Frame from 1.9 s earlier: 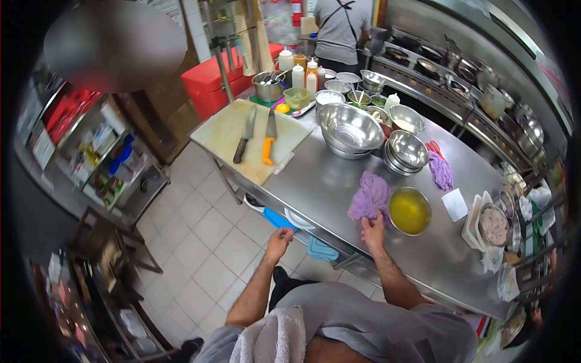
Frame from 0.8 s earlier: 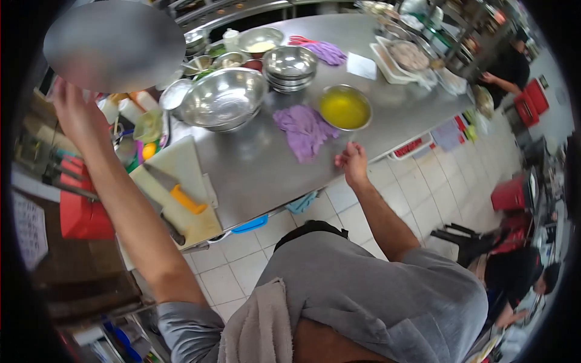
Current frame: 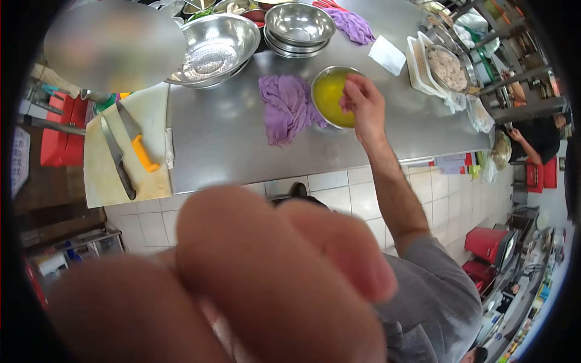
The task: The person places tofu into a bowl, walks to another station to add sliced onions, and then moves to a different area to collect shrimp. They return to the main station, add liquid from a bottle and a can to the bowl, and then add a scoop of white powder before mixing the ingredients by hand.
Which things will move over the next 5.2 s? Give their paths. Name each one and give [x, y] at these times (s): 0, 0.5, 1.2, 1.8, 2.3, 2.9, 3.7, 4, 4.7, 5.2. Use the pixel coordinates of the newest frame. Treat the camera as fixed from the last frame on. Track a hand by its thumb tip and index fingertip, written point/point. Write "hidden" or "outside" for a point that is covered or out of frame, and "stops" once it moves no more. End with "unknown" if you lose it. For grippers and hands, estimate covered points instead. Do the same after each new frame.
steel mixing bowl: [300, 25] [298, 24] [228, 110] [168, 102] [168, 102] [217, 109] [244, 108] stops
large steel colander: [213, 49] [213, 49] [213, 49] [208, 54] [179, 71] [179, 70] [179, 70] [179, 73] [181, 100] [180, 98]
tofu sticks: hidden hidden hidden hidden [230, 19] outside [245, 117] stops
right hand: [349, 83]/[346, 78] [316, 27]/[326, 30] [274, 103]/[274, 91] [233, 0]/outside [230, 17]/[228, 14] outside [238, 48]/[236, 37] [221, 2]/outside [267, 5]/[269, 1] [316, 4]/outside

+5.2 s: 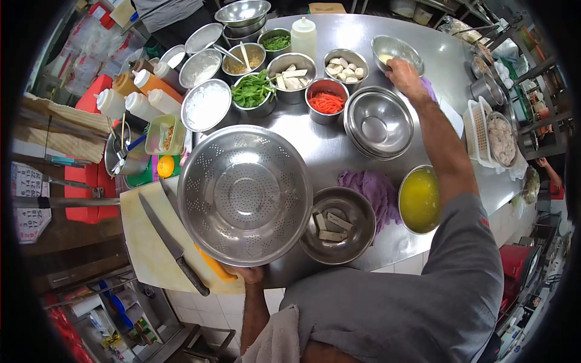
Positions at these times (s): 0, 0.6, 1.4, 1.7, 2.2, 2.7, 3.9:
large steel colander: [245, 195] [245, 195] [246, 191] [245, 192] [244, 193] [245, 190] [256, 180]
steel bowl of yellow batter: [398, 56] [392, 65] [392, 65] [392, 65] [393, 54] [345, 57] [347, 58]
round tofu slices: [345, 69] [334, 70] [336, 213] [325, 214] stops
left hand: [251, 252]/[235, 242] [257, 251]/[249, 242] [253, 247]/[249, 237] [252, 247]/[245, 237] [254, 247]/[247, 238] [253, 246]/[250, 237] [291, 261]/[291, 248]
right hand: [388, 70]/[388, 64] [332, 77]/[327, 67] [342, 222]/[328, 205] [377, 97]/[378, 87] [409, 69]/[406, 67] [368, 59]/[370, 61] [382, 155]/[378, 147]

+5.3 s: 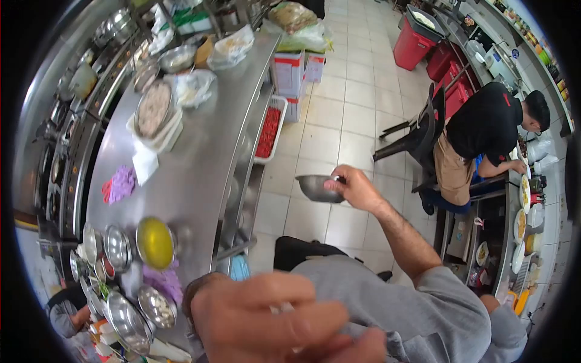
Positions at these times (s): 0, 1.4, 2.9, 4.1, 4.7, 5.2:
small steel bowl: [320, 188] outside outside hidden outside outside
left hand: [359, 340]/[356, 349] outside outside unknown
right hand: [326, 183]/[334, 180] outside outside unknown

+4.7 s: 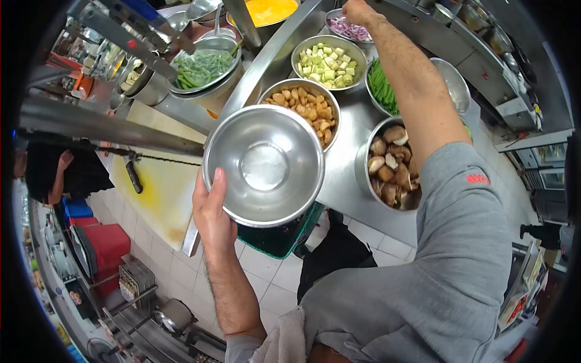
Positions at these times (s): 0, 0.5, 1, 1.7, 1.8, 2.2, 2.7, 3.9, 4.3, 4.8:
small steel bowl: [263, 165] [319, 95] [301, 145] [139, 290] [134, 290] [145, 242] [157, 224] [90, 254] [76, 237] [65, 197]
sliced red onion: [350, 27] [360, 14] [302, 155] [144, 290] [139, 290] [152, 246] [164, 229] [93, 257] [78, 238] [66, 197]
left hand: [217, 168]/[220, 151] [286, 86]/[287, 78] [261, 148]/[264, 134] [125, 298]/[125, 286] [121, 298]/[121, 287] [129, 258]/[131, 247] [139, 238]/[141, 228] [86, 258]/[88, 253] [74, 243]/[75, 239] [62, 200]/[63, 198]
right hand: [350, 17]/[351, 16] [359, 7]/[358, 4] [299, 112]/[283, 102] [168, 241]/[166, 227] [211, 148]/[215, 135] [359, 23]/[358, 18] [364, 13]/[364, 12] [84, 254]/[83, 254] [73, 217]/[74, 217] [64, 140]/[70, 134]

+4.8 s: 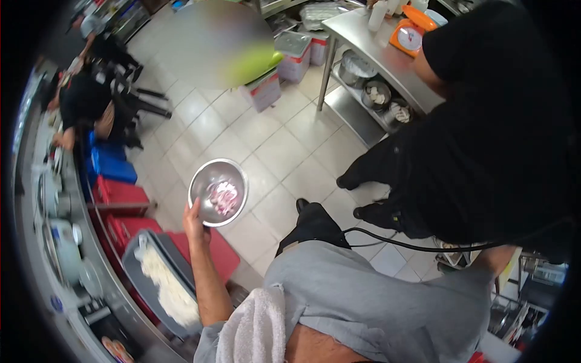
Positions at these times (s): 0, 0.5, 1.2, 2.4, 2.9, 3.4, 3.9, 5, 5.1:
small steel bowl: [218, 192] [166, 62] [154, 18] outside outside stops
sliced red onion: [223, 196] [170, 64] [156, 22] outside outside outside outside stops
left hand: [197, 197]/[198, 190] [154, 58]/[158, 57] [145, 19]/[148, 19] outside outside outside outside outside outside
right hand: [521, 188]/[516, 180] [399, 247]/[398, 259] [250, 66]/[253, 72] outside outside outside outside stops

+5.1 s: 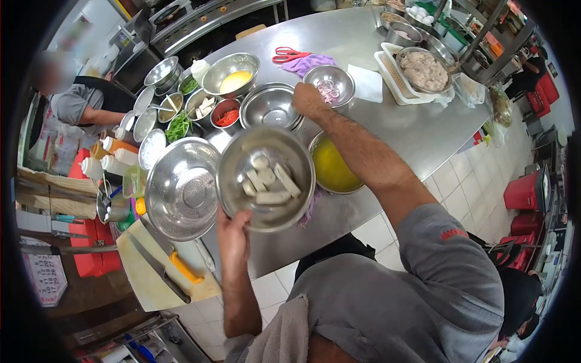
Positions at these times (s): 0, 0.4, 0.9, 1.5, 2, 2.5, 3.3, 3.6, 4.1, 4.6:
steel mixing bowl: [266, 178] [293, 38] [283, 59] [288, 58] [288, 58] hidden hidden hidden hidden hidden
steel bowl: [271, 107] [283, 110] [263, 109] [270, 71] [480, 165] [500, 204] [537, 176] [541, 157] [544, 140] [547, 130]
tofu sticks: [272, 188] [293, 53] hidden hidden hidden hidden hidden hidden hidden hidden
round tofu slices: [262, 169] [286, 46] hidden hidden hidden hidden hidden hidden hidden hidden
left hand: [245, 207]/[235, 188] [288, 53]/[290, 51] [286, 52]/[261, 58] [235, 92]/[215, 85] [504, 175]/[503, 161] [488, 196]/[485, 188] [489, 158]/[487, 159] [491, 142]/[489, 142] [519, 129]/[517, 129] [522, 117]/[521, 117]
right hand: [297, 98]/[299, 91] [298, 97]/[303, 90] [291, 91]/[294, 89] [289, 79]/[283, 72] [491, 173]/[486, 172] [506, 212]/[504, 211] [541, 182]/[540, 181] [544, 162]/[543, 162] [547, 144]/[546, 143] [550, 134]/[549, 133]

